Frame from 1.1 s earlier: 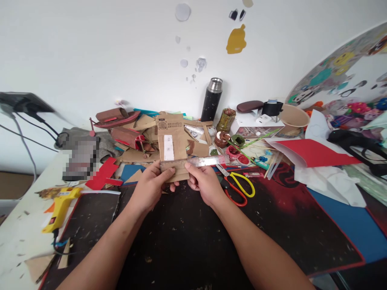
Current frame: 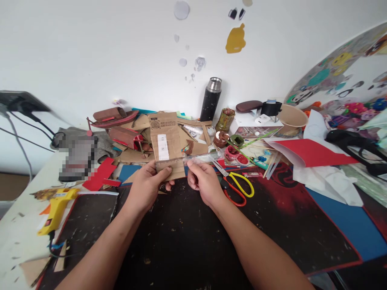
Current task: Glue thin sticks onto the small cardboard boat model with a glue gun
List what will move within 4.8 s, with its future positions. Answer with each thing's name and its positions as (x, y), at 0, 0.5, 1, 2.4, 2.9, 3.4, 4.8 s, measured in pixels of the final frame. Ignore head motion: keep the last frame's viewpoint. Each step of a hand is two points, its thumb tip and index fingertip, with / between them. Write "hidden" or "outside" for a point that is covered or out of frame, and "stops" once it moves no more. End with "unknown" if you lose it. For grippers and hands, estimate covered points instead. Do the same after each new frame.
cardboard piece with white label: (167, 146) (170, 147) (170, 148) (170, 148) (161, 139) (115, 129) (158, 142)
steel ruler: (186, 161) (191, 162) (192, 162) (193, 161) (199, 159) (176, 175) hidden
left hand: (177, 168)/(173, 165) (179, 169)/(174, 167) (179, 170)/(175, 168) (177, 168)/(175, 169) (166, 161)/(163, 158) (136, 151)/(130, 149) (162, 158)/(161, 154)
right hand: (187, 159)/(188, 171) (185, 162)/(186, 168) (185, 161)/(187, 169) (185, 162)/(186, 169) (192, 155)/(190, 168) (171, 174)/(175, 185) (239, 195)/(234, 188)

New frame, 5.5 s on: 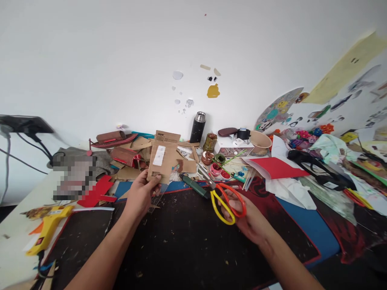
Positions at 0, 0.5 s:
cardboard piece with white label: (163, 157) (181, 165)
scissors with red and yellow handles: (222, 197) (186, 208)
left hand: (164, 175)/(159, 172) (175, 183)/(175, 180)
right hand: (227, 200)/(221, 194) (184, 199)/(177, 203)

